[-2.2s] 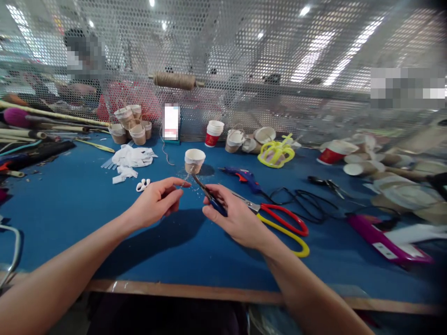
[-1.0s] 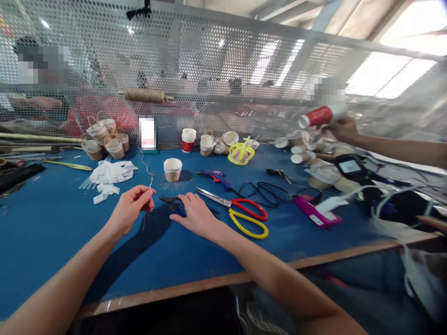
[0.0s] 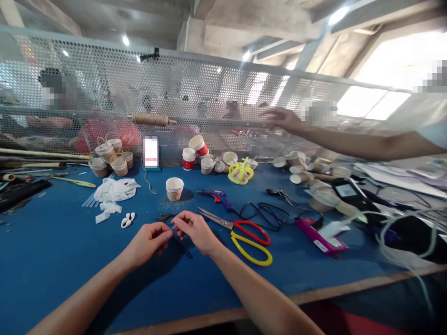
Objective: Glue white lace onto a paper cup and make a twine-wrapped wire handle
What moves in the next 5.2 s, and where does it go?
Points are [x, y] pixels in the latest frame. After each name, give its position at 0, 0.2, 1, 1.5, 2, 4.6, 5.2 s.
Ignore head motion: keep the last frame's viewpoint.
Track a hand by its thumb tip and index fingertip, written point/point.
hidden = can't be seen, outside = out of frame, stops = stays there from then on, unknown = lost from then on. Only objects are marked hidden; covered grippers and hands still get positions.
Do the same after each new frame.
thin twisted wire: [170, 230] [173, 234] [174, 232] [175, 233] [174, 234] [175, 237] [168, 218]
stack of red and white paper cups: [199, 146] [199, 146] [199, 146] [202, 171] [205, 162] [197, 154] [195, 159]
left hand: [176, 230]/[170, 241] [179, 234]/[173, 245] [176, 233]/[170, 248] [177, 232]/[173, 249] [178, 233]/[173, 249] [178, 237]/[174, 251] [168, 222]/[170, 233]
right hand: [172, 219]/[173, 224] [172, 221]/[175, 226] [176, 216]/[181, 227] [200, 175]/[202, 168] [206, 165]/[208, 162] [196, 158]/[197, 154] [179, 196]/[178, 203]

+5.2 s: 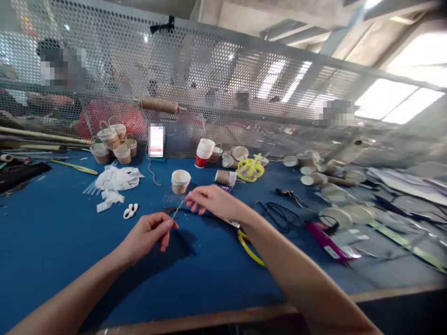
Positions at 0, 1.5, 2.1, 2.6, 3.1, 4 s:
thin twisted wire: [175, 215] [178, 225] [178, 225] [180, 234] [181, 236] [184, 234]
left hand: [175, 220]/[176, 230] [181, 232]/[173, 239] [181, 230]/[174, 237] [184, 236]/[181, 247] [184, 239]/[179, 249] [186, 247]/[174, 254]
right hand: [188, 192]/[186, 199] [183, 224]/[192, 227] [184, 221]/[192, 225] [185, 216]/[190, 222] [189, 214]/[189, 221] [197, 209]/[193, 215]

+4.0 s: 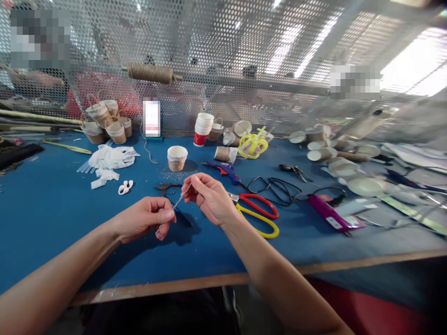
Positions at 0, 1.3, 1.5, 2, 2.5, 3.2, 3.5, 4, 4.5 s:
thin twisted wire: [177, 202] [173, 212] [172, 213] [172, 198] [163, 196] [164, 191] [172, 201] [177, 207] [177, 208]
left hand: [179, 213]/[168, 221] [180, 212]/[172, 219] [179, 210]/[173, 219] [174, 201]/[174, 196] [167, 196]/[171, 195] [144, 173]/[134, 158] [171, 205]/[172, 210] [175, 214]/[174, 216] [176, 212]/[178, 209]
right hand: [191, 176]/[188, 183] [186, 179]/[181, 186] [185, 181]/[181, 187] [186, 180]/[187, 188] [182, 183]/[184, 195] [176, 194]/[180, 205] [176, 196]/[177, 206] [204, 172]/[207, 177] [222, 168]/[225, 172]

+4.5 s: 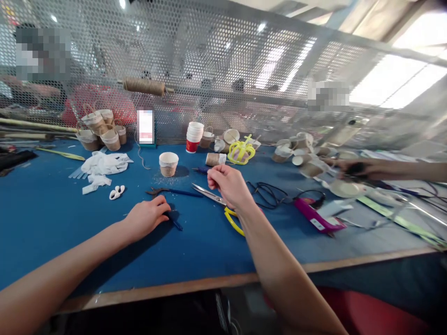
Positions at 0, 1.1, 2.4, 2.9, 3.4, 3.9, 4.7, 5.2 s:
thin twisted wire: [168, 211] [161, 201] [159, 200] [159, 198] [159, 197] [169, 206] [164, 210] [164, 198]
left hand: [166, 215]/[169, 212] [161, 206]/[159, 208] [157, 201]/[161, 205] [155, 200]/[162, 203] [159, 198]/[162, 199] [172, 206]/[175, 208] [167, 212]/[168, 219] [158, 201]/[161, 206]
right hand: [208, 171]/[211, 175] [190, 188]/[199, 194] [195, 191]/[192, 198] [203, 172]/[210, 183] [198, 178]/[201, 193] [174, 201]/[176, 223] [169, 211]/[175, 222] [183, 194]/[184, 207]

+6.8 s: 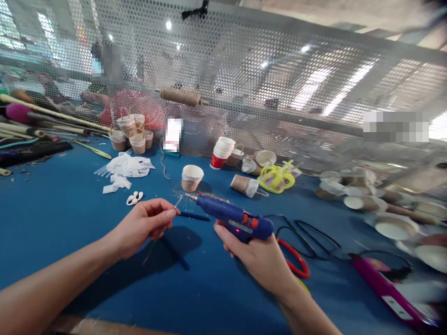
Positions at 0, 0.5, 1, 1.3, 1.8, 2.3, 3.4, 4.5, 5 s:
thin twisted wire: [165, 223] [163, 226] [163, 228] [163, 228] [163, 227] [163, 228] [162, 226] [160, 231] [160, 233]
blue hot glue gun: [232, 218] [230, 218] [228, 221] [228, 221] [229, 222] [228, 222] [231, 221] [229, 223] [227, 226]

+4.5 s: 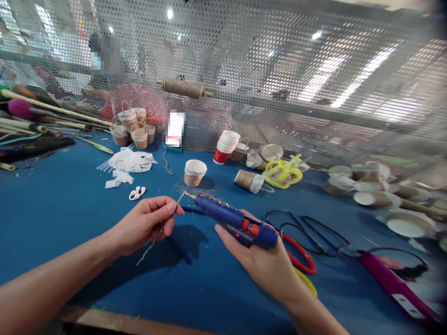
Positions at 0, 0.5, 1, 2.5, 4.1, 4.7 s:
thin twisted wire: [163, 226] [163, 228] [162, 230] [169, 215] [207, 213] [214, 212]
blue hot glue gun: [235, 219] [232, 222] [238, 220] [251, 194] [252, 203] [252, 203]
short piece of twine: [167, 164] [167, 164] [167, 164] [167, 164] hidden [158, 145]
right hand: [219, 228]/[217, 221] [217, 228]/[216, 219] [219, 227]/[218, 221] [248, 195]/[256, 208] [205, 203]/[203, 204] [209, 202]/[208, 206]

